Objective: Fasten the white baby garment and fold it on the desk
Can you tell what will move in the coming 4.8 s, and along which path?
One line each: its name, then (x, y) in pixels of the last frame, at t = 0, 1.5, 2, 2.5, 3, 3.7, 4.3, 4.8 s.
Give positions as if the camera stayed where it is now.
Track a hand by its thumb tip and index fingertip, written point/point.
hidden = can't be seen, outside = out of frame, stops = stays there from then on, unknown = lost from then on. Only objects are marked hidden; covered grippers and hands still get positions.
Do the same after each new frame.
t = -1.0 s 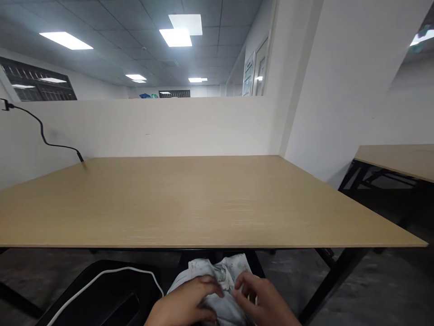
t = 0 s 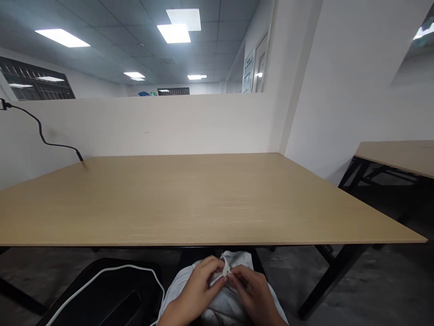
white patterned baby shirt: (227, 270) (236, 276) (228, 282) (230, 281) (228, 277) (228, 274) (234, 287) (231, 299)
left hand: (228, 279)/(228, 278) (217, 278)/(219, 279) (228, 289)/(233, 275) (235, 285)/(223, 290) (227, 281)/(224, 282) (228, 280)/(229, 285) (219, 274)/(224, 259) (212, 277)/(217, 286)
right hand: (231, 277)/(229, 285) (255, 280)/(254, 279) (233, 282)/(234, 292) (229, 278)/(233, 281) (232, 280)/(228, 283) (232, 279)/(232, 284) (255, 278)/(258, 282) (277, 270)/(272, 286)

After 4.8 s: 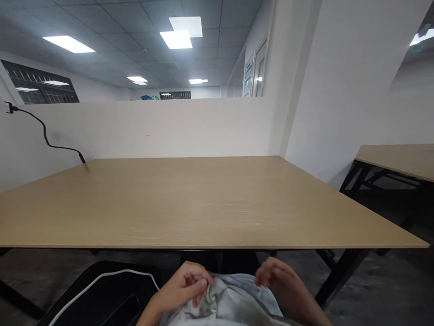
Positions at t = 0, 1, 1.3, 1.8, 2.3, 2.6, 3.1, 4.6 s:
white patterned baby shirt: (231, 303) (230, 234) (253, 270) (234, 209) (247, 271) (222, 216) (221, 224) (218, 210)
left hand: (211, 281)/(217, 290) (200, 205)/(187, 213) (199, 208)/(181, 209) (199, 176)/(194, 182) (185, 211)/(160, 219) (201, 181)/(192, 181) (178, 202)/(174, 202) (215, 199)/(216, 195)
right hand: (277, 274)/(272, 291) (274, 209)/(282, 224) (333, 211)/(333, 231) (284, 196)/(278, 197) (303, 209)/(296, 210) (241, 181)/(239, 176) (266, 201)/(263, 200) (217, 191)/(223, 193)

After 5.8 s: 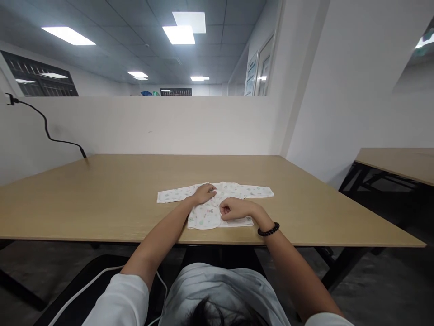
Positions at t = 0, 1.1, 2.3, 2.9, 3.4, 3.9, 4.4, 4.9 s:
right hand: (225, 221)/(226, 220) (220, 193)/(218, 189) (217, 194)/(215, 190) (217, 192)/(216, 193) (219, 194)/(216, 195) (217, 193)/(215, 195) (220, 193)/(214, 193) (225, 194)/(215, 191)

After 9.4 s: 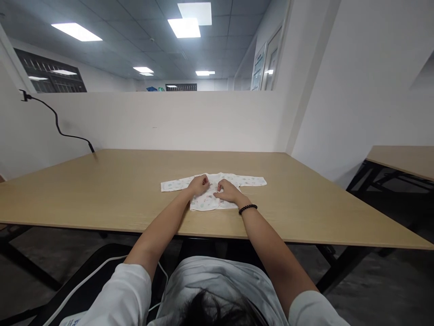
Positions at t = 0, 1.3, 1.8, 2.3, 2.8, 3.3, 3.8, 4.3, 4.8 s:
left hand: (208, 186)/(208, 185) (216, 198)/(214, 197) (215, 197)/(212, 197) (214, 197)/(214, 194) (215, 190)/(216, 184) (217, 188)/(213, 180) (205, 189)/(203, 181) (215, 195)/(216, 184) (209, 182)/(209, 177)
right hand: (215, 196)/(218, 192) (220, 192)/(220, 195) (219, 198)/(219, 197) (218, 195)/(218, 196) (215, 205)/(213, 186) (212, 194)/(218, 184) (228, 186)/(230, 181) (213, 193)/(212, 184) (213, 190)/(214, 180)

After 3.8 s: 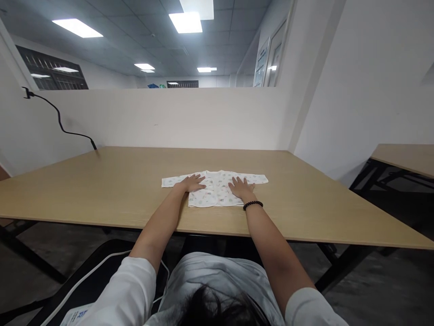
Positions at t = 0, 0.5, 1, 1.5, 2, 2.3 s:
left hand: (206, 187)/(205, 179) (217, 193)/(218, 182) (211, 179)/(211, 175) (193, 178)/(191, 175) (189, 176)/(188, 172) (213, 185)/(218, 180)
right hand: (229, 184)/(232, 179) (215, 190)/(213, 182) (214, 187)/(216, 178) (229, 180)/(230, 183) (249, 180)/(251, 178) (219, 183)/(218, 179)

